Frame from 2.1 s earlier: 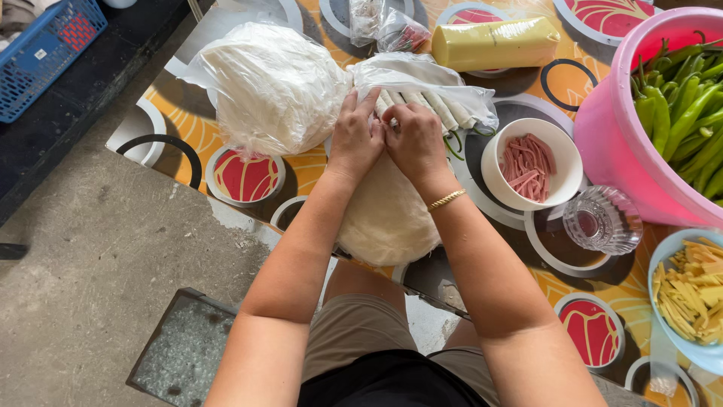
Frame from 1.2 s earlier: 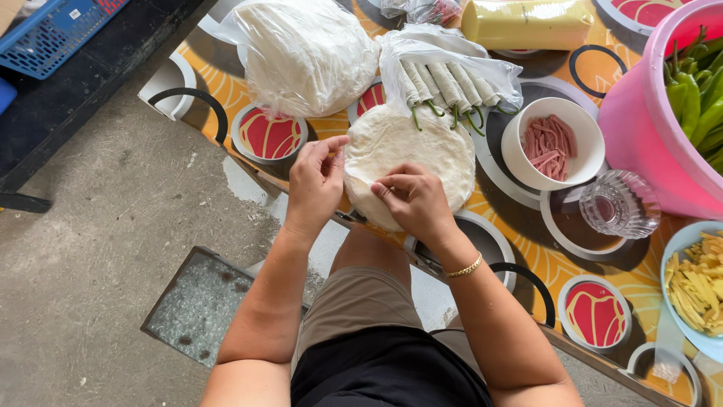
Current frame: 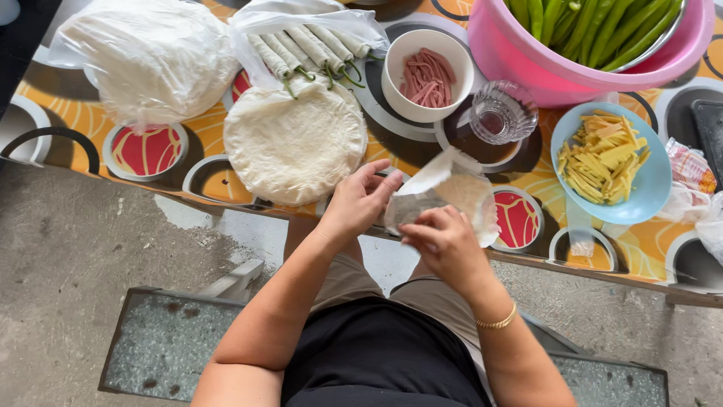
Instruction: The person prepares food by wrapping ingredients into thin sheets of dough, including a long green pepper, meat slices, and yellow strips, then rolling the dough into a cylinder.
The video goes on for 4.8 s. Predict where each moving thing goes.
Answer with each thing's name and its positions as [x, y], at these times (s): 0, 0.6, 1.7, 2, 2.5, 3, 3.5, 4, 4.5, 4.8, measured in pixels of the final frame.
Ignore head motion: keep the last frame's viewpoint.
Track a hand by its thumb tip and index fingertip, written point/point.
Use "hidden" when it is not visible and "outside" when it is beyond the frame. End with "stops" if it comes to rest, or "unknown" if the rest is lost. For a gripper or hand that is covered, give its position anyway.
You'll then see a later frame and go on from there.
long green pepper: hidden hidden hidden hidden hidden [545, 18] outside [442, 212] [420, 217] [420, 217]
left hand: [397, 176]/[390, 161] [394, 200]/[386, 195] [408, 201]/[402, 192] [399, 205]/[400, 198] [398, 220]/[401, 187] [400, 219]/[404, 192] [395, 218]/[399, 190] [394, 228]/[391, 147] [392, 229]/[401, 156] [394, 231]/[415, 184]
right hand: [410, 240]/[405, 225] [493, 203]/[501, 206] [486, 208]/[494, 214] [489, 208]/[498, 208] [580, 57]/[578, 54] [543, 39]/[567, 21] [620, 9]/outside [441, 224]/[440, 203] [425, 221]/[415, 204] [425, 216]/[417, 207]

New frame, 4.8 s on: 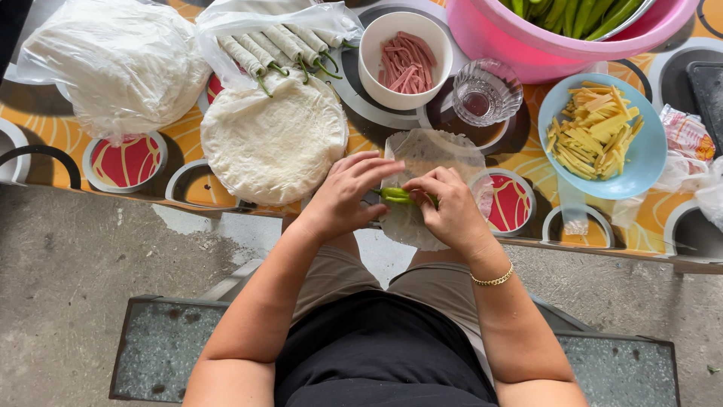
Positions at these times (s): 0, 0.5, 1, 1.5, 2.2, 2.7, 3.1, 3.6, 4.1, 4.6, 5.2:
long green pepper: [411, 197] [421, 197] [425, 197] [427, 198] [419, 194] [422, 193] [422, 196] [416, 202] [419, 200] [423, 198] [413, 196]
pink meat strip: hidden hidden hidden hidden hidden [421, 22] [432, 132] [404, 194] [420, 201] [428, 202] hidden
left hand: [385, 212]/[402, 163] [401, 196]/[399, 194] [403, 203]/[399, 189] [404, 207]/[402, 189] [402, 201]/[399, 186] [402, 201]/[399, 184] [402, 205]/[398, 186] stops
right hand: [416, 195]/[408, 186] [447, 201]/[439, 197] [451, 200]/[455, 195] [456, 167]/[461, 163] [409, 55]/[416, 50] [419, 24]/[419, 21] [439, 142]/[432, 139] [422, 200]/[408, 186] [447, 208]/[434, 198] [458, 220]/[445, 206] [428, 223]/[413, 203]

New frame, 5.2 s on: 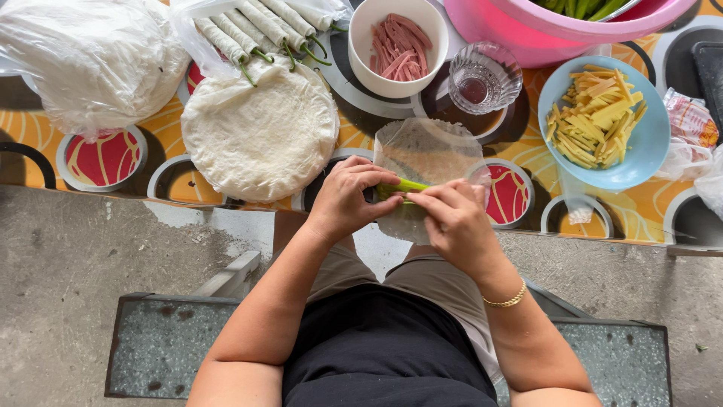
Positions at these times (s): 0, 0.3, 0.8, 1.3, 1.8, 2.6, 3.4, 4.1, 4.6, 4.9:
pink meat strip: hidden hidden hidden [417, 195] [422, 196] [431, 198] stops
right hand: [427, 216]/[412, 196] [424, 209]/[399, 190] [425, 212]/[395, 192] [451, 208]/[438, 190] [436, 204]/[439, 197] [466, 205]/[452, 190] [493, 184]/[498, 176] [598, 144]/[588, 134] [585, 139]/[563, 125] [582, 140]/[570, 128]

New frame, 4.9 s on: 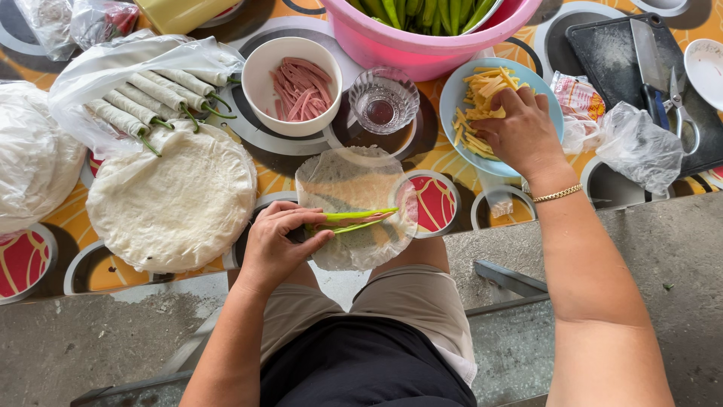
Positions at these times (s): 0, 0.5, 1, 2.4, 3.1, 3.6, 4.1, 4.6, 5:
long green pepper: [349, 219] [350, 218] [331, 227] [351, 221] [351, 220] [351, 221] [350, 222] [352, 223] [336, 226]
yellow cheese strip: hidden [466, 129] [332, 229] hidden hidden hidden hidden hidden hidden
yellow cheese strip: hidden hidden hidden hidden hidden [469, 126] [484, 121] [467, 128] [334, 229]
right hand: [489, 134]/[475, 125] [463, 133]/[465, 124] [343, 232]/[330, 220] [483, 128]/[467, 117] [472, 139]/[468, 125] [475, 131]/[483, 119] [478, 126]/[488, 117] [463, 127]/[472, 120] [357, 230]/[354, 219]

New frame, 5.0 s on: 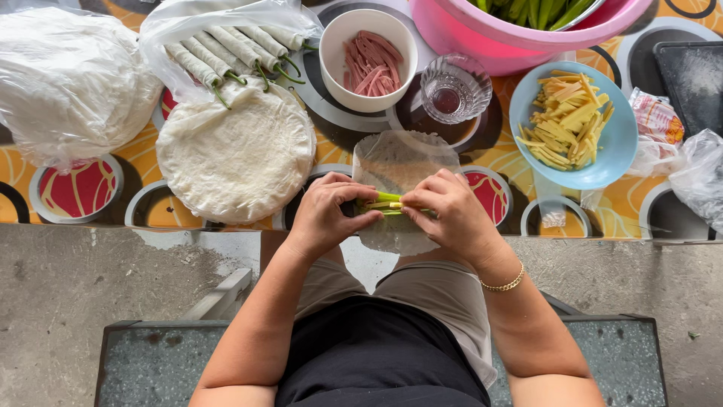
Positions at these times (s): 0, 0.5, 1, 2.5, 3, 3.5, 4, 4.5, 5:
long green pepper: [386, 203] [372, 204] [398, 203] [390, 201] [398, 202] stops
yellow cheese strip: hidden hidden hidden hidden hidden hidden [565, 158] [568, 154] [418, 206]
right hand: [407, 211]/[406, 200] [383, 209]/[375, 199] [436, 196]/[424, 184] [402, 215]/[399, 200] [525, 161]/[529, 152] [550, 155]/[555, 143] [549, 151]/[551, 142] [554, 148]/[557, 142] [431, 211]/[434, 203]

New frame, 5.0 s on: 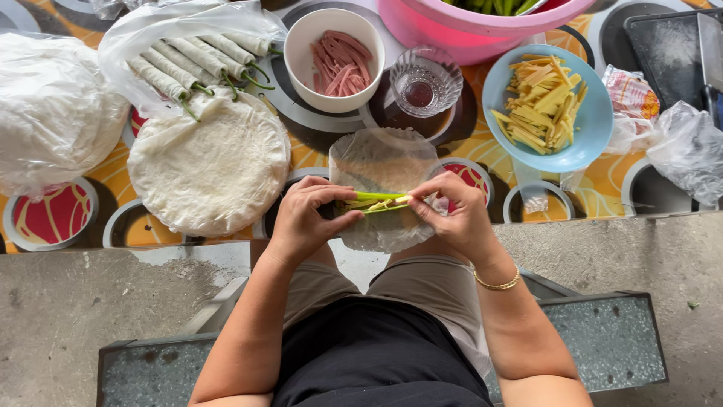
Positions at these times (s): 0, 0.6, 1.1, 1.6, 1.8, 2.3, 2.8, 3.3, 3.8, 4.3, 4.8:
yellow cheese strip: hidden hidden hidden hidden hidden hidden hidden hidden [454, 157] [391, 201] [390, 201]
right hand: [412, 204]/[414, 196] [407, 211]/[399, 201] [408, 216]/[406, 195] [404, 223]/[408, 190] [477, 175]/[475, 169] [531, 141]/[534, 136] [525, 148]/[532, 130] [517, 119]/[512, 110] [448, 156]/[444, 145] [407, 205]/[407, 196] [408, 210]/[405, 201]

